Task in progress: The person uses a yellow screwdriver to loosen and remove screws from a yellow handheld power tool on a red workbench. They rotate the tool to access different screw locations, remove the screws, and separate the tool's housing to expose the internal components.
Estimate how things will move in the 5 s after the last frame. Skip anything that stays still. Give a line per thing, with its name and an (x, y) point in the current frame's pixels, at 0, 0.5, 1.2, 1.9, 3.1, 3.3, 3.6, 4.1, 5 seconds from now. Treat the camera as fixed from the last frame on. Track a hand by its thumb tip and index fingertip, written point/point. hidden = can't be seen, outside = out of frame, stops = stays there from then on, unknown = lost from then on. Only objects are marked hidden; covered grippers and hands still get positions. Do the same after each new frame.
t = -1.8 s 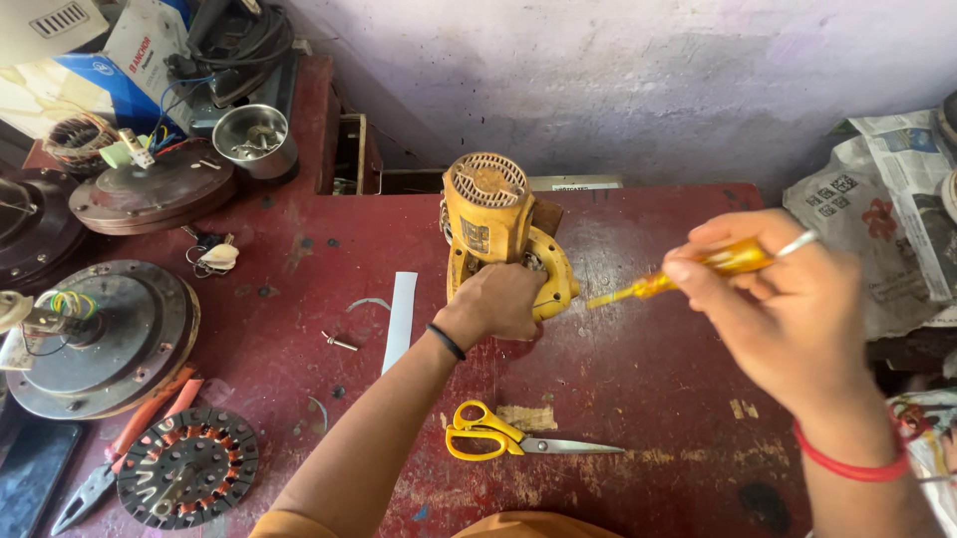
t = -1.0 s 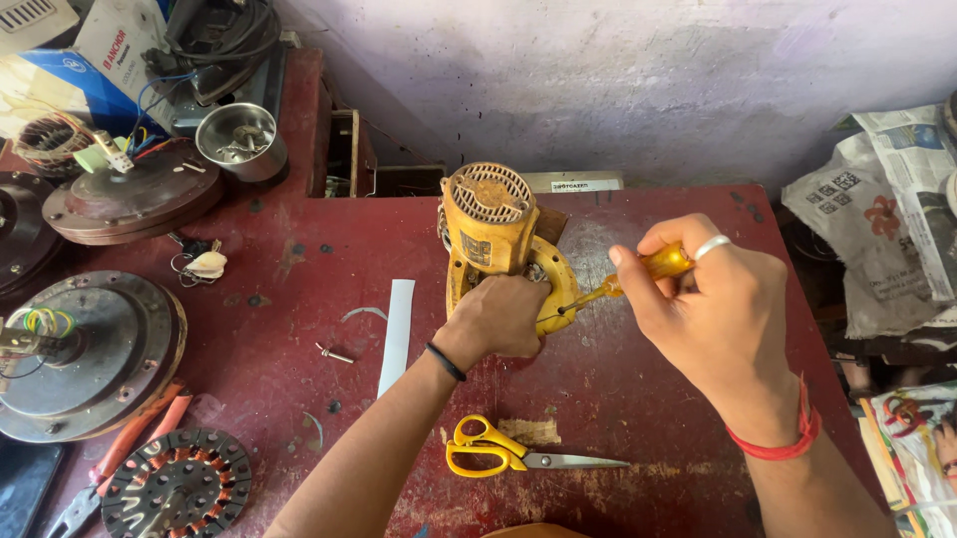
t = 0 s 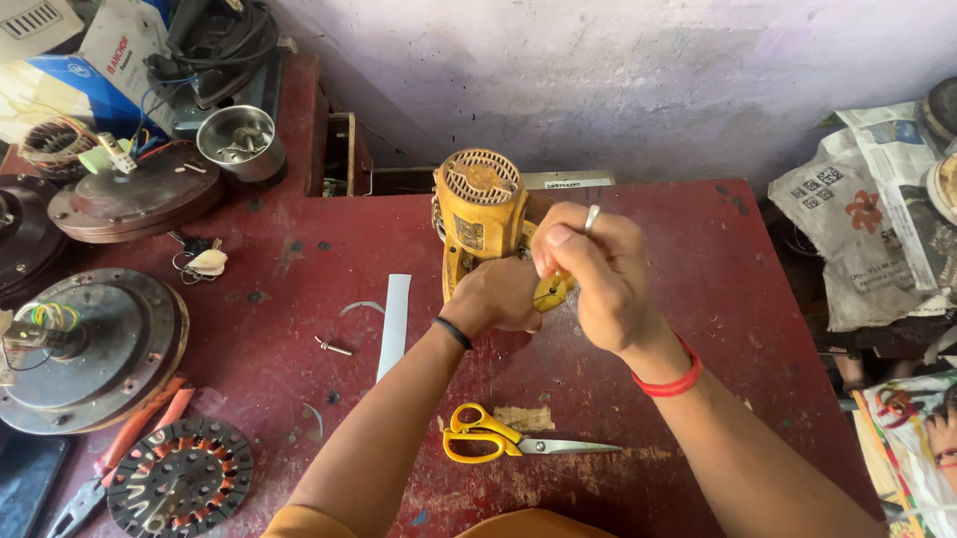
yellow screwdriver: (562, 275) (573, 243) (596, 259) (579, 245) (572, 255) (574, 256) (550, 270) (589, 266) (647, 261)
yellow handheld power tool: (493, 239) (495, 242) (491, 225) (496, 220) (493, 238) (495, 240) (491, 239) (495, 243) (499, 221)
left hand: (534, 323)/(530, 292) (527, 316)/(525, 301) (523, 304)/(521, 283) (534, 301)/(522, 285) (529, 306)/(515, 297) (531, 307)/(516, 297) (531, 303)/(523, 289) (531, 309)/(522, 297) (540, 293)/(530, 276)
right hand: (570, 239)/(569, 271) (596, 178)/(595, 224) (613, 243)/(602, 240) (575, 170)/(598, 220) (574, 206)/(577, 251) (574, 204)/(565, 244) (538, 248)/(561, 282) (636, 211)/(607, 233) (690, 221)/(681, 241)

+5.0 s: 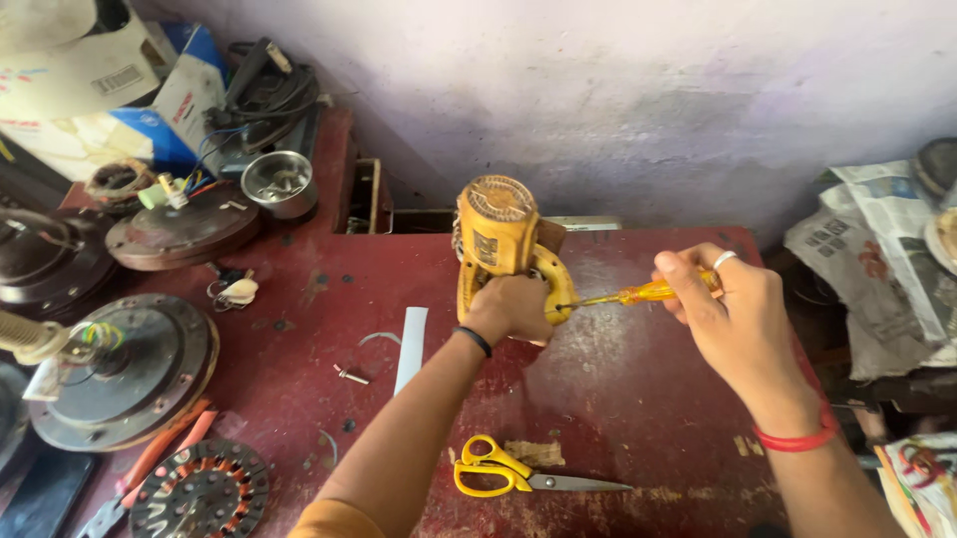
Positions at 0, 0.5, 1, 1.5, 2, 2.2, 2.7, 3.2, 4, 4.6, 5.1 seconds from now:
yellow screwdriver: (636, 294) (715, 279) (677, 301) (668, 279) (662, 279) (667, 291) (654, 294) (658, 308) (675, 313) (652, 290) (646, 278)
yellow handheld power tool: (505, 259) (508, 255) (518, 231) (525, 219) (524, 223) (523, 219) (514, 225) (520, 229) stops
left hand: (543, 326)/(534, 310) (555, 343)/(527, 305) (546, 302)/(522, 275) (550, 264)/(541, 245) (550, 276)/(534, 257) (555, 272)/(537, 253) (531, 290)/(516, 267) (544, 297)/(528, 270) (548, 285)/(537, 262) (554, 288)/(539, 260) (556, 284)/(541, 259)
right hand: (670, 259)/(665, 277) (749, 328)/(727, 316) (700, 327)/(701, 304) (691, 298)/(692, 280) (684, 294)/(678, 274) (681, 318)/(677, 296) (689, 315)/(678, 294) (671, 330)/(658, 300) (703, 343)/(706, 321) (667, 302)/(668, 284) (661, 282)/(660, 269)

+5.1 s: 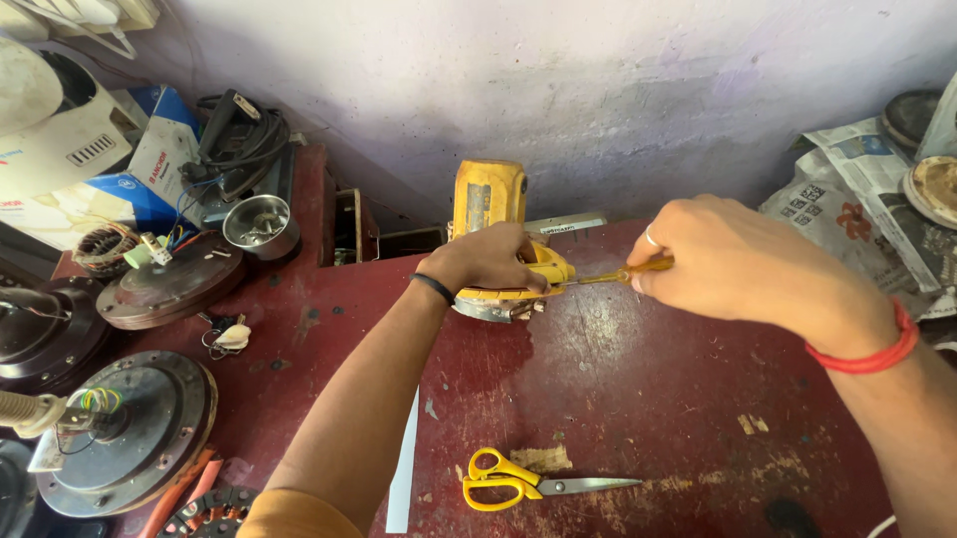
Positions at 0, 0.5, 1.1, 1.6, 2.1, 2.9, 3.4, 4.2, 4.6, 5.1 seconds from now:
yellow screwdriver: (619, 275) (627, 270) (622, 288) (643, 251) (658, 268) (650, 289) (636, 284) (623, 299) (651, 277) (589, 312)
yellow handheld power tool: (498, 242) (493, 238) (498, 240) (500, 237) (493, 245) (493, 247) (499, 246) (500, 246) (493, 281) (491, 298)
left hand: (540, 290)/(523, 267) (539, 283)/(526, 260) (540, 289)/(524, 271) (553, 270)/(537, 249) (555, 271)/(540, 253) (548, 281)/(529, 262) (549, 291)/(532, 275) (549, 295)/(537, 277) (532, 361)/(527, 318) (529, 379)/(529, 334)
right hand: (633, 278)/(633, 264) (641, 277)/(633, 260) (638, 299)/(638, 265) (630, 243)/(646, 239) (657, 254)/(665, 251) (665, 269)/(673, 272) (649, 259)/(657, 267) (638, 294)/(645, 295) (672, 233)/(682, 229) (578, 274)/(597, 278)

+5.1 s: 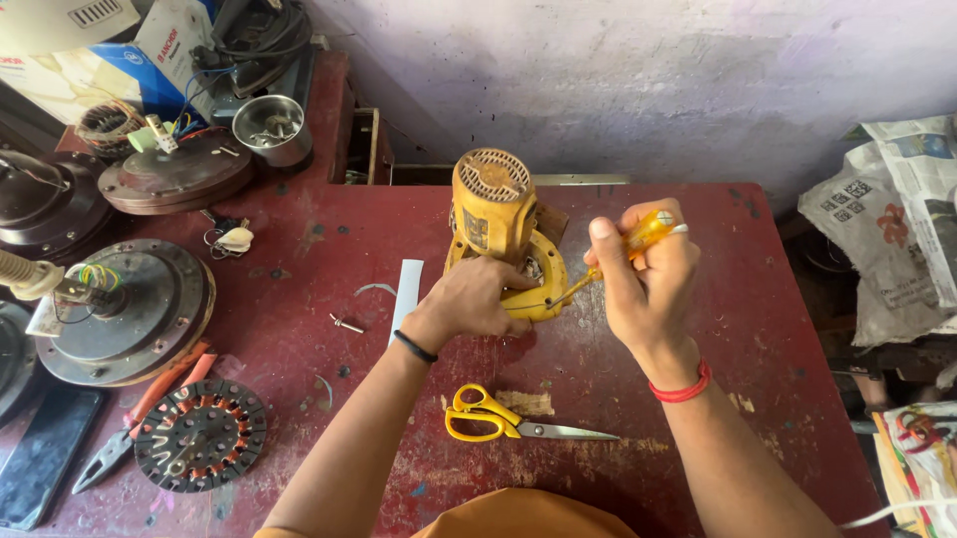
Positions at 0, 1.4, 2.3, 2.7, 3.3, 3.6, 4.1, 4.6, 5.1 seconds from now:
yellow screwdriver: (604, 266) (551, 239) (551, 278) (545, 285) (578, 264) (572, 257) (566, 236) (572, 235) (578, 236)
yellow handheld power tool: (501, 242) (493, 242) (492, 262) (486, 272) (499, 243) stops
left hand: (526, 328)/(533, 284) (554, 302)/(550, 292) (521, 340)/(525, 304) (542, 331)/(520, 311) (547, 312)/(528, 294) (539, 310)/(525, 298) stops
right hand: (600, 224)/(619, 233) (553, 191)/(548, 189) (566, 237)/(552, 249) (550, 254)/(533, 268) (631, 221)/(619, 251) (618, 210)/(616, 249) (589, 175)/(575, 198) (594, 160)/(595, 195) (617, 153)/(611, 192)

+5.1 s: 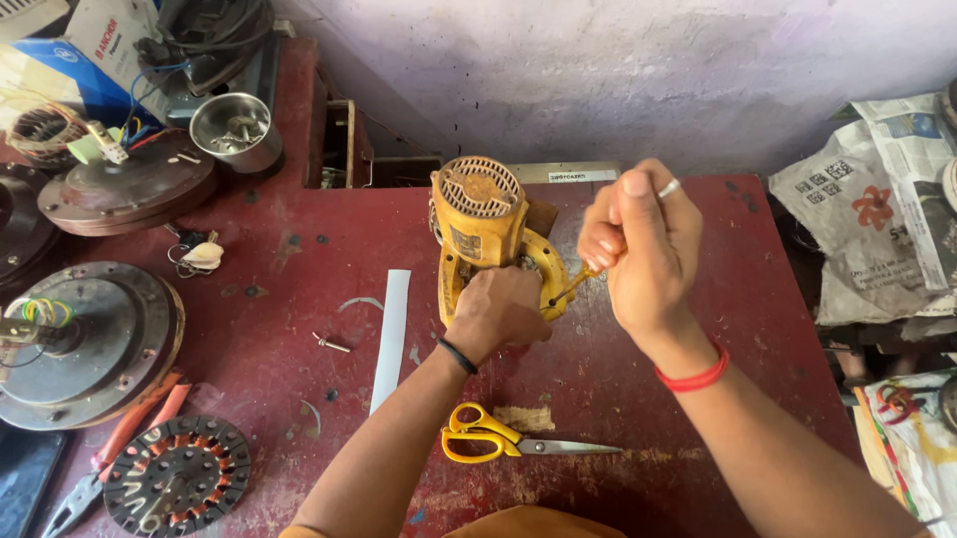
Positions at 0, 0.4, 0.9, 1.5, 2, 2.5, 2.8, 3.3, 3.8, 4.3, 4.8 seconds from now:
yellow screwdriver: (592, 267) (574, 282) (613, 290) (713, 326) (754, 328) (721, 308) (705, 300) (712, 336) (685, 338) (667, 343) (670, 330)
yellow handheld power tool: (492, 247) (491, 247) (490, 247) (516, 249) (543, 218) (543, 209) (534, 213) (527, 218) (523, 225) stops
left hand: (534, 324)/(522, 313) (540, 326)/(523, 308) (532, 339)/(518, 309) (514, 355)/(506, 341) (547, 269)/(560, 245) (552, 272)/(569, 248) (535, 280)/(548, 258) (530, 291)/(537, 277) (526, 305)/(530, 286) (536, 313)/(532, 281) (544, 306)/(533, 278)
right hand: (638, 177)/(628, 217) (607, 192)/(604, 246) (697, 221)/(691, 262) (801, 272)/(796, 319) (919, 323)/(873, 359) (895, 336)/(827, 355) (876, 300)/(805, 332) outside/(841, 367) (898, 363)/(817, 359) (832, 361)/(775, 360) (779, 307)/(742, 328)

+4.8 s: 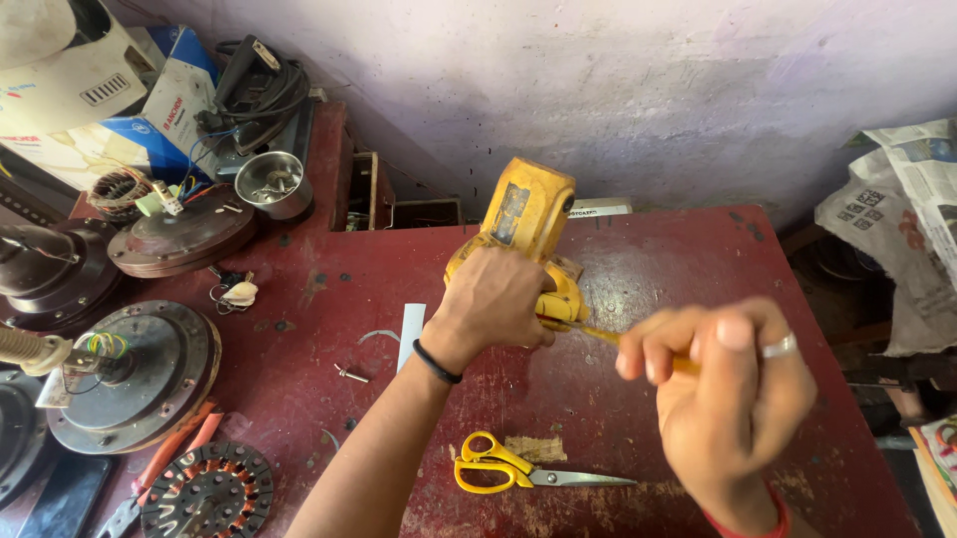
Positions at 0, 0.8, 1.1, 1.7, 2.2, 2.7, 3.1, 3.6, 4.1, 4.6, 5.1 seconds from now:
yellow screwdriver: (640, 347) (671, 298) (673, 300) (683, 313) (709, 280) (701, 298) (641, 284) (653, 303) (649, 323) (630, 319) (611, 295)
yellow handheld power tool: (519, 254) (522, 244) (522, 248) (522, 247) (529, 254) (514, 273) (462, 312) (456, 316) (457, 309) (455, 303) (451, 303)
left hand: (545, 331)/(534, 306) (556, 315)/(541, 291) (560, 320)/(541, 297) (559, 324)/(542, 298) (580, 291)/(540, 276) (591, 296)/(525, 294) (520, 287)/(478, 296) (506, 316)/(468, 326) (508, 330)/(476, 340) stops
right hand: (733, 322)/(707, 343) (809, 244)/(779, 296) (818, 246)/(781, 296) (844, 263)/(794, 309) (869, 212)/(815, 262) (808, 236)/(748, 267) (668, 241)/(679, 249) (711, 283)/(724, 262) (718, 327)/(728, 307) (694, 320)/(698, 300) (659, 286)/(668, 261)

